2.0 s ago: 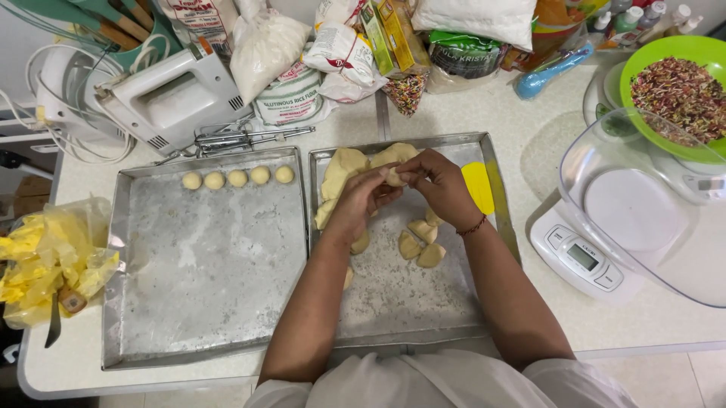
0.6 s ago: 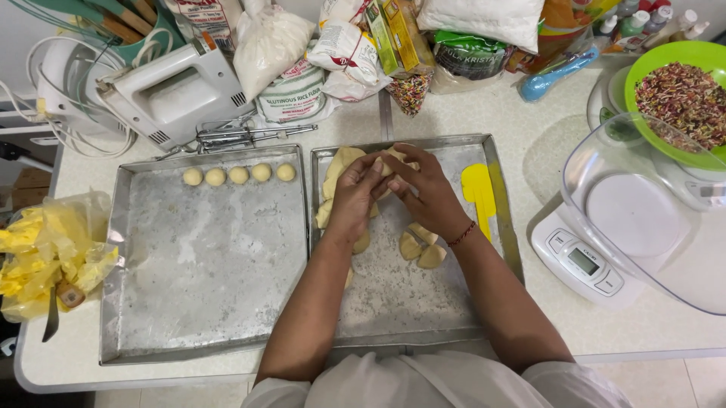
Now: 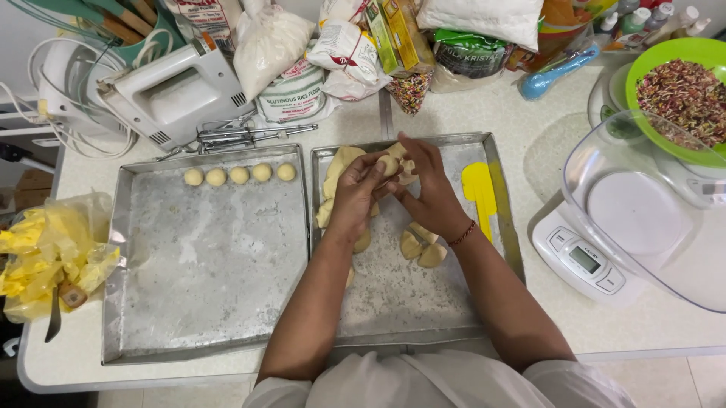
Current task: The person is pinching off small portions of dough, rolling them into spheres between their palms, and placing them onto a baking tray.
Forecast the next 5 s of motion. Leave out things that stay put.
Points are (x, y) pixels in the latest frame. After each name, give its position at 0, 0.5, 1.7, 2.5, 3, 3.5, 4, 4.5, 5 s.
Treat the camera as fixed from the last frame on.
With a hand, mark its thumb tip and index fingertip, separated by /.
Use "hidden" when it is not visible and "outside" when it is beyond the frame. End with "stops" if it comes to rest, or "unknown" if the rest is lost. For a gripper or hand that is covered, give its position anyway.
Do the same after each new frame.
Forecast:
small dough ball: (388, 165) (391, 169) hidden (376, 190) (366, 201) (355, 212) hidden hidden hidden
left hand: (382, 162)/(384, 153) (389, 164)/(387, 160) (339, 162)/(402, 148) (312, 162)/(372, 140) (318, 162)/(381, 139) (298, 165)/(351, 136) (310, 164)/(366, 139) (316, 162)/(379, 138) (327, 169)/(390, 145)
right hand: (389, 183)/(400, 137) (388, 185)/(402, 142) (356, 216)/(350, 170) (370, 200)/(367, 168) (392, 214)/(356, 211) (352, 223)/(337, 203) (354, 219)/(333, 199) (353, 224)/(337, 204) (354, 226)/(346, 205)

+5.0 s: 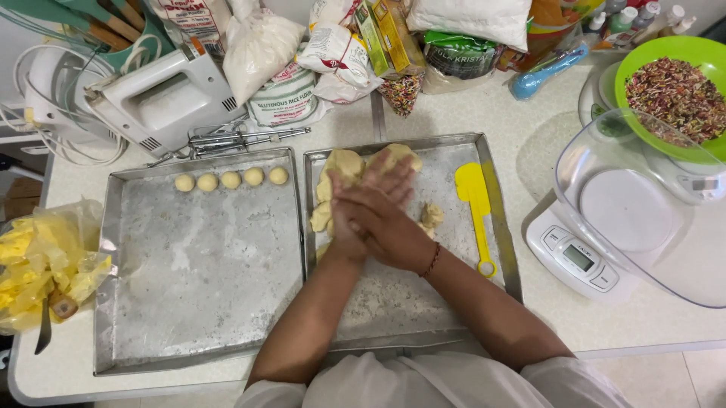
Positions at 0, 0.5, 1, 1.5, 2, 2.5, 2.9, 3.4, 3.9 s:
left hand: (322, 169)/(385, 144) (329, 171)/(390, 148) (340, 174)/(393, 154) (336, 167)/(394, 154) (335, 142)/(391, 145) (329, 168)/(382, 145) (334, 160)/(391, 150) (302, 165)/(357, 139) (297, 164)/(356, 136)
right hand: (350, 226)/(341, 206) (348, 226)/(338, 207) (349, 212)/(341, 184) (359, 203)/(358, 166) (360, 201)/(356, 169) (352, 211)/(342, 185) (361, 196)/(355, 167) (372, 207)/(374, 146) (360, 221)/(350, 179)

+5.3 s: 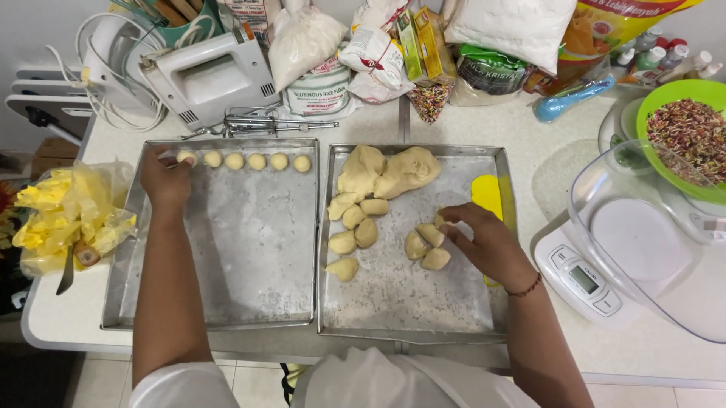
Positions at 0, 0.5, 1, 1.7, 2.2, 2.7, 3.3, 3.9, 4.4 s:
small dough ball: (186, 159) (191, 158) (207, 158) stops
small dough portion: (442, 222) (442, 222) (442, 222) (453, 223) (618, 231) (618, 227) (423, 194) (421, 196) (440, 203)
left hand: (190, 159)/(164, 146) (191, 157)/(185, 153) (226, 156)/(210, 135) (415, 264)/(418, 236) (421, 264)/(418, 246) (417, 258)/(416, 244) (419, 182)/(431, 187) (430, 186)/(429, 193) (431, 192)/(429, 194)
right hand: (447, 229)/(438, 213) (445, 226)/(436, 216) (462, 221)/(447, 211) (456, 230)/(447, 203) (647, 232)/(643, 228) (616, 240)/(620, 220) (430, 203)/(422, 180) (417, 206)/(419, 181) (433, 210)/(433, 203)

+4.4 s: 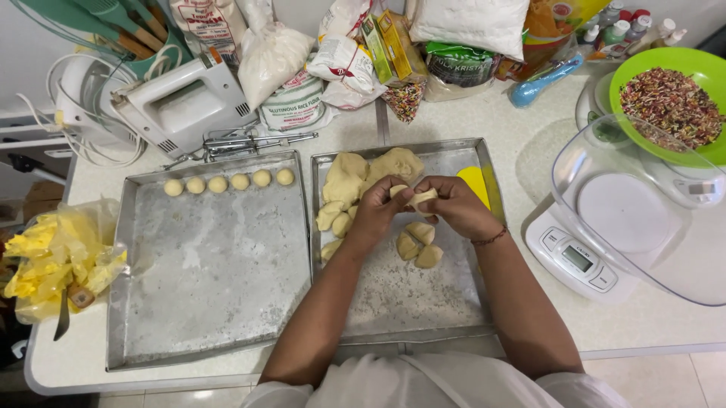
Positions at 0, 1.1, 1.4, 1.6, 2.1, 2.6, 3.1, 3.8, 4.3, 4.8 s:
small dough portion: (423, 197) (424, 182) (438, 178) (437, 179) (431, 189) (419, 185) (413, 192) (413, 213) (419, 194) (387, 171)
torn dough scrap: (398, 192) (426, 221) (433, 228) (435, 226) (432, 222) (432, 222) (432, 222) (432, 222) (432, 222) hidden
metal baking tray with dough balls: (212, 260) (212, 260) (212, 260) (212, 260) (216, 252) (231, 250) stops
left hand: (412, 188)/(410, 189) (427, 218)/(425, 215) (437, 215)/(431, 213) (435, 214)/(429, 211) (329, 214)/(301, 199) (344, 218)/(311, 195) (409, 179)/(425, 194) (406, 191)/(416, 192) (413, 187)/(427, 188) (367, 168)/(389, 157)
right hand: (417, 205)/(416, 198) (425, 182)/(426, 175) (442, 178)/(441, 174) (441, 176)/(440, 173) (437, 185)/(436, 179) (433, 183)/(422, 176) (416, 196)/(423, 191) (404, 217)/(413, 213) (436, 181)/(421, 182) (437, 213)/(432, 209)

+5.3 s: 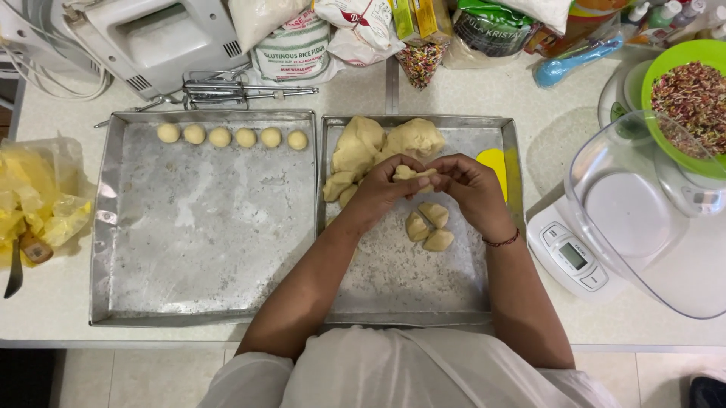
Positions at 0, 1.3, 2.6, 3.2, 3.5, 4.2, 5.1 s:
small dough portion: (406, 173) (397, 161) (415, 182) (417, 167) (413, 178) (418, 167) (425, 184)
left hand: (425, 182)/(423, 167) (410, 162)/(411, 155) (415, 162)/(422, 155) (411, 153)/(427, 165) (409, 157)/(425, 168) (411, 157)/(425, 163) (426, 169)/(434, 174)
right hand: (430, 176)/(427, 164) (438, 206)/(427, 161) (402, 200)/(418, 154) (406, 193)/(433, 152) (410, 181)/(415, 182) (425, 176)/(443, 134) (430, 174)/(426, 166)

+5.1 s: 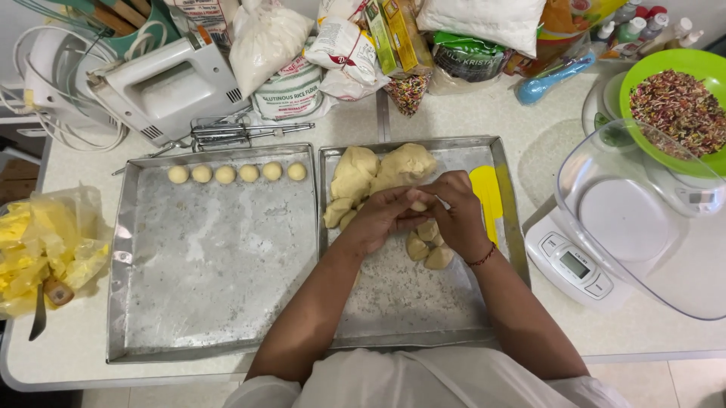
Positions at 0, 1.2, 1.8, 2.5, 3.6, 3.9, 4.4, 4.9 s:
small dough portion: (419, 204) (408, 189) (408, 208) (407, 199) (410, 199) (406, 197) (410, 206) (410, 191)
left hand: (417, 189)/(427, 193) (402, 177)/(415, 181) (411, 180)/(422, 180) (409, 189)/(416, 180) (416, 185)/(420, 175) (401, 175)/(416, 181) (411, 192)/(420, 201) (402, 173)/(423, 169)
right hand: (423, 194)/(418, 187) (411, 199)/(416, 178) (410, 202)/(411, 196) (406, 204)/(419, 183) (412, 205)/(410, 193) (408, 207)/(414, 168) (411, 206)/(410, 196) (426, 190)/(430, 174)

